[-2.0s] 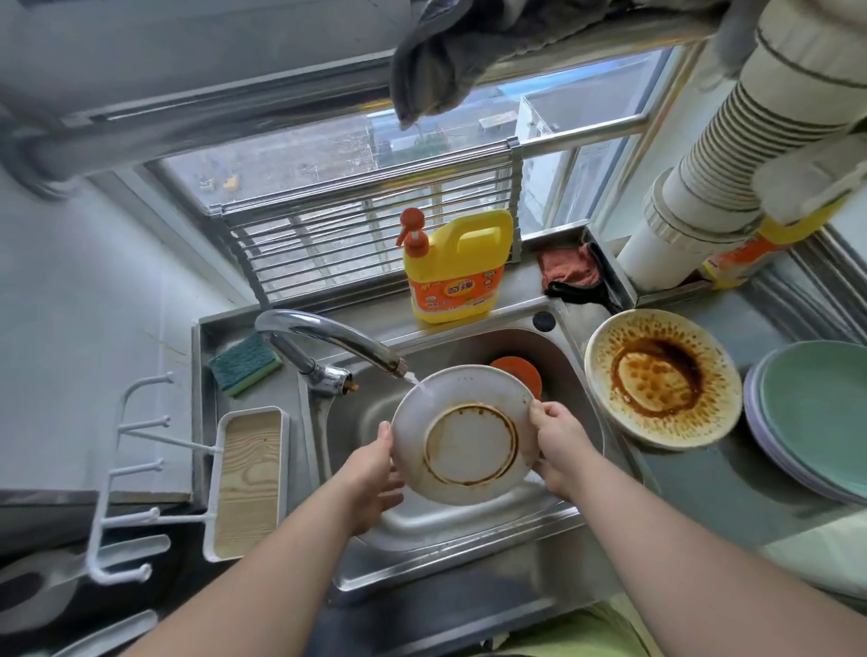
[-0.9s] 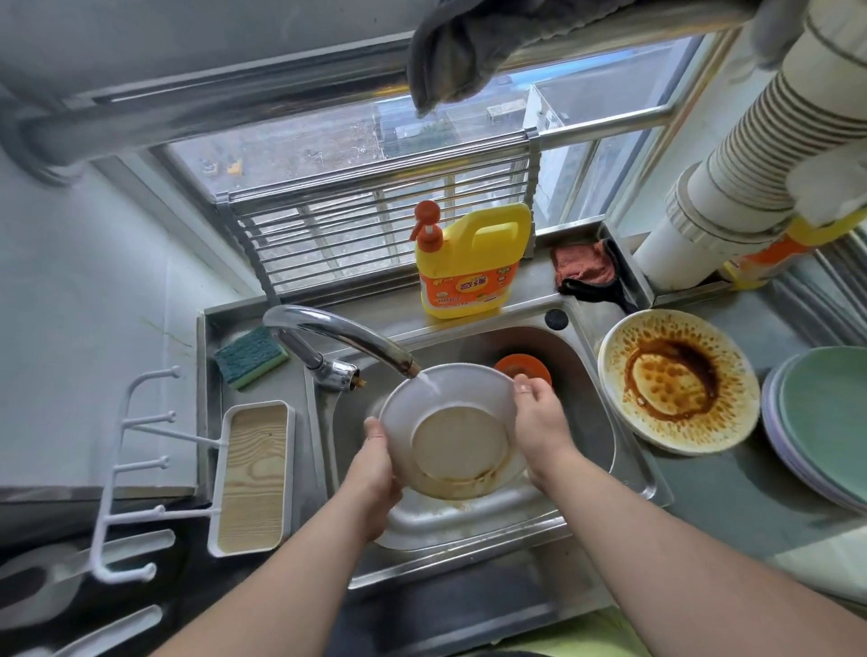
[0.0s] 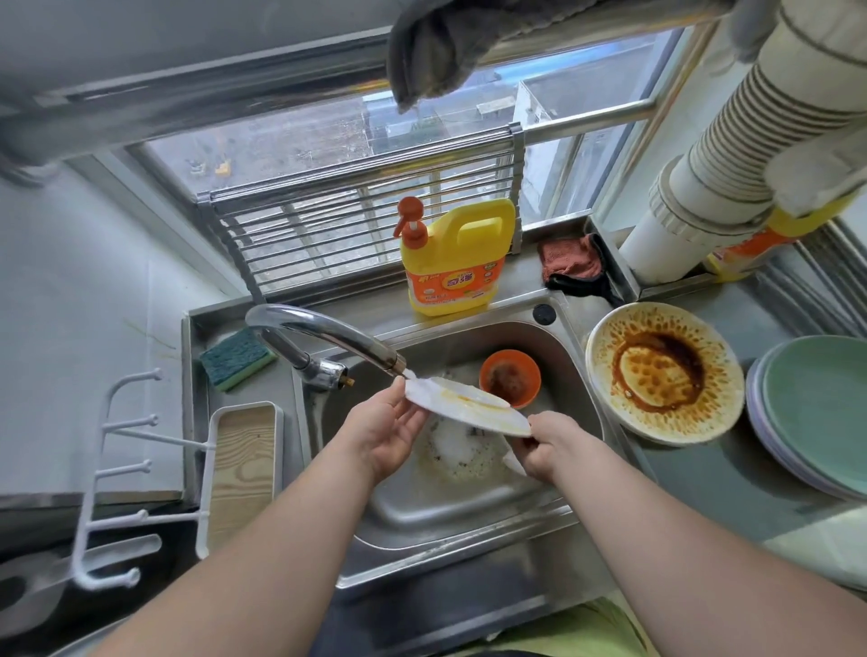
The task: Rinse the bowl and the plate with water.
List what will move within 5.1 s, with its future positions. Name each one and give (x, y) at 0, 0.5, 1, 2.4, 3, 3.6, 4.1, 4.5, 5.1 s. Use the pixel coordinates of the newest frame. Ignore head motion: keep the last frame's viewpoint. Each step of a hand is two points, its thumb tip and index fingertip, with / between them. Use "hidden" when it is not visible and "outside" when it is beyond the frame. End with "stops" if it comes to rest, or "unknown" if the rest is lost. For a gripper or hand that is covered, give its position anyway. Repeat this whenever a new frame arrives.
white plate: (467, 405) (425, 395) (399, 419) (430, 424) (487, 438) (413, 431) (444, 420) (469, 406) (471, 386)
left hand: (407, 381)/(422, 382) (360, 403)/(380, 407) (397, 481)/(403, 481) (364, 424)/(378, 434) (417, 459)/(431, 453) (346, 403)/(359, 407) (384, 441)/(396, 431) (379, 373)/(408, 373) (379, 362)/(419, 355)
right hand: (525, 429)/(510, 419) (480, 383)/(467, 376) (407, 373)/(417, 378) (491, 395)/(483, 404) (553, 414)/(540, 417) (480, 424)/(472, 447) (507, 379)/(493, 386) (545, 400)/(531, 390) (553, 372)/(532, 367)

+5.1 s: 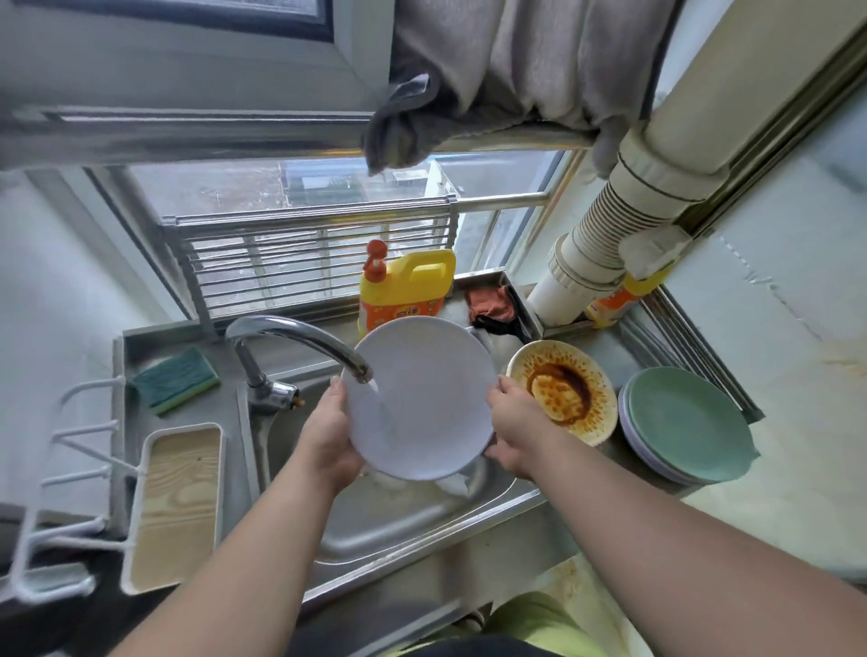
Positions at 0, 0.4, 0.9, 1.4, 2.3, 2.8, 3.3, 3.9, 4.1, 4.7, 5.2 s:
white plate: (421, 398) (351, 433) (419, 464) (447, 447) (660, 429) stops
white plate: (562, 392) (562, 392) (562, 392) (562, 392) (562, 392) (562, 392) (555, 395) (456, 432) (407, 453) (364, 436) (408, 409)
left hand: (340, 378)/(376, 373) (294, 388)/(322, 382) (390, 520)/(403, 517) (400, 465)/(416, 471) (645, 409)/(630, 395) (519, 412)/(505, 406) (520, 412)/(525, 421) (390, 445)/(396, 458) (337, 453)/(345, 471) (288, 458)/(304, 468) (350, 439)/(364, 448)
right hand: (487, 385)/(470, 381) (404, 421)/(391, 433) (445, 385)/(444, 405) (524, 400)/(513, 398) (756, 418)/(749, 425) (630, 373)/(617, 368) (602, 360)/(603, 372) (513, 382)/(509, 406) (466, 406)/(463, 433) (429, 389)/(430, 413) (466, 363)/(466, 376)

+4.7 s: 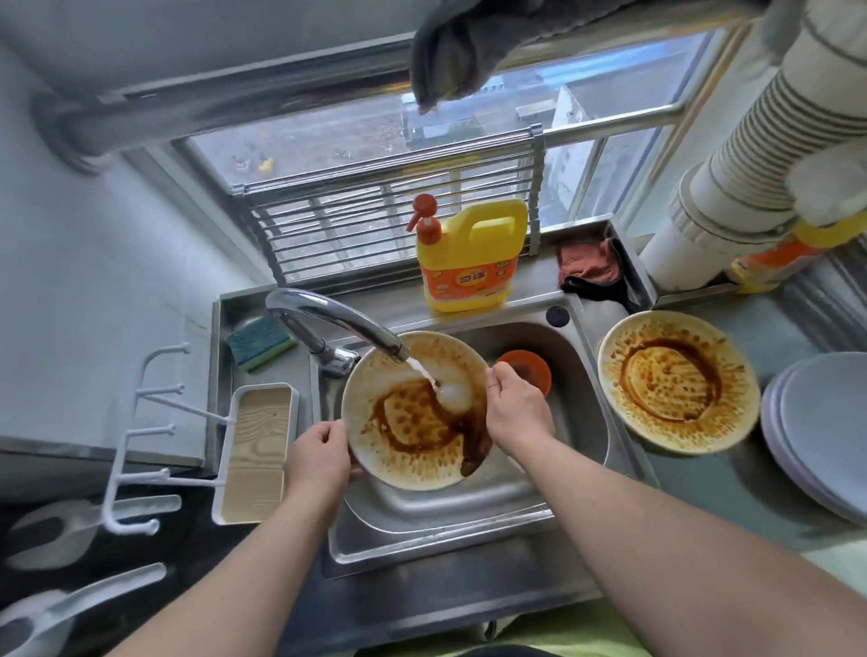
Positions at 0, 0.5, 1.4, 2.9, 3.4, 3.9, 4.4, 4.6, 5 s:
white plate: (419, 410) (468, 386) (494, 402) (384, 411) (396, 399) (414, 375) (422, 362) (431, 355) (464, 348)
left hand: (342, 426)/(358, 436) (407, 411)/(420, 422) (419, 415)/(430, 421) (297, 398)/(307, 422) (307, 400)/(318, 418) (330, 382)/(339, 390) (338, 379)/(351, 393) (346, 376)/(361, 386) (381, 370)/(400, 383)
right hand: (492, 366)/(492, 392) (534, 340)/(536, 355) (567, 358)/(567, 382) (460, 382)/(457, 405) (472, 367)/(466, 388) (492, 336)/(491, 359) (499, 322)/(498, 342) (508, 312)/(507, 328) (544, 304)/(537, 316)

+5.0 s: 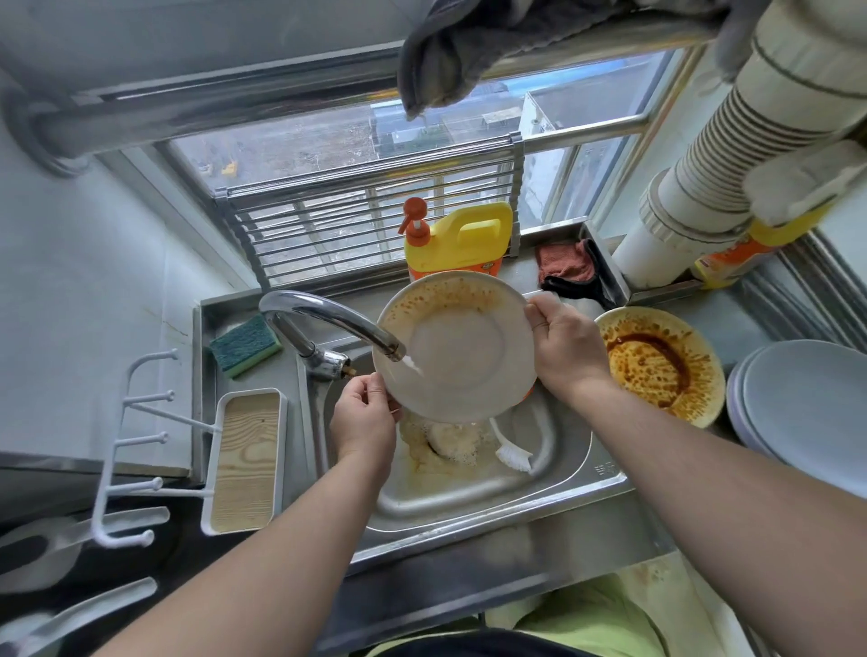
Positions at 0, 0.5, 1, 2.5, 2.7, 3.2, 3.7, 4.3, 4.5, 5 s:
white plate: (455, 347) (500, 365) (478, 405) (439, 421) (463, 421) (486, 427) (437, 444) (418, 438) (436, 431) (463, 413)
left hand: (374, 371)/(393, 383) (426, 397)/(435, 400) (397, 408)/(409, 409) (362, 433)/(364, 442) (387, 444)/(383, 449) (402, 433)/(409, 435) (349, 433)/(356, 434) (333, 435)/(343, 426) (351, 453)/(365, 438) (388, 467)/(395, 455)
right hand: (531, 302)/(525, 314) (574, 316)/(574, 338) (556, 369)/(555, 395) (514, 376)/(505, 391) (533, 364)/(527, 384) (563, 382)/(557, 392) (514, 421)/(506, 422) (480, 392)/(479, 405) (495, 369)/(495, 384) (506, 334)/(511, 355)

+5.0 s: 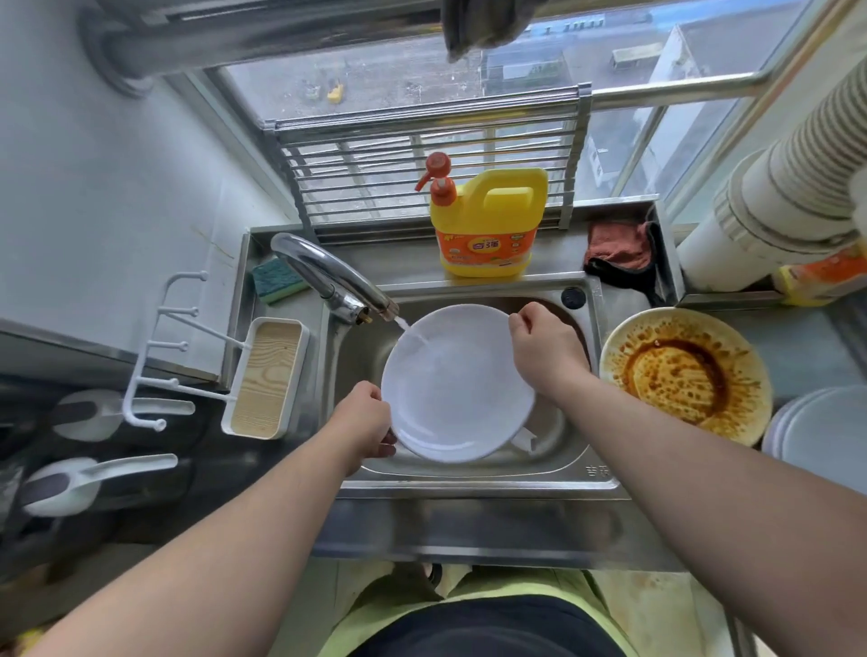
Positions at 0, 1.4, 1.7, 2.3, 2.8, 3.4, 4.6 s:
white plate: (458, 383) (414, 303) (472, 314) (458, 385) (428, 378) (489, 362) (470, 394)
left hand: (376, 416)/(387, 407) (334, 323)/(338, 326) (392, 322)/(397, 325) (388, 354)/(395, 358) (361, 371)/(368, 369) (428, 392)/(429, 406) (397, 373)/(409, 392)
right hand: (518, 313)/(521, 336) (487, 279)/(498, 293) (544, 284)/(550, 297) (531, 366)/(534, 389) (491, 347)/(496, 348) (563, 317)/(548, 341) (554, 368)/(533, 389)

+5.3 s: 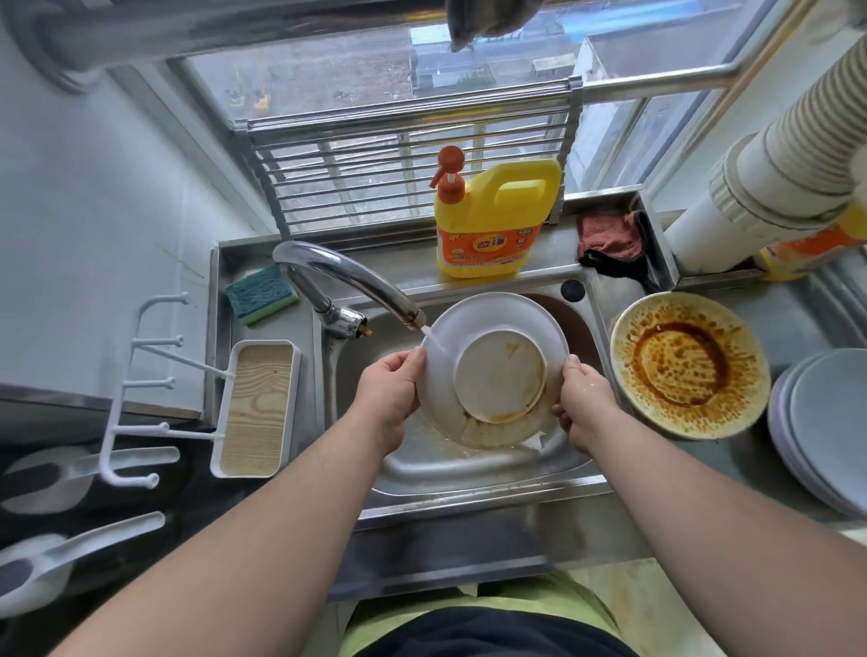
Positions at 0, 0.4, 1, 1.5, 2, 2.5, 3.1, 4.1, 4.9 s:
white plate: (493, 370) (499, 358) (468, 369) (457, 348) (424, 359) (424, 384) (473, 384) (431, 386) (422, 372)
left hand: (422, 349)/(429, 360) (437, 311)/(444, 312) (394, 355)/(406, 364) (395, 356)/(406, 356) (377, 411)/(383, 397) (394, 454)/(412, 440) (389, 382)/(406, 386) (367, 382)/(378, 384) (376, 407)/(379, 403)
right hand: (573, 355)/(558, 365) (565, 369)/(552, 386) (532, 364)/(531, 373) (522, 347)/(507, 349) (467, 332)/(460, 345) (465, 381)/(469, 396) (549, 390)/(533, 395) (500, 378)/(489, 386) (479, 332)/(474, 342)

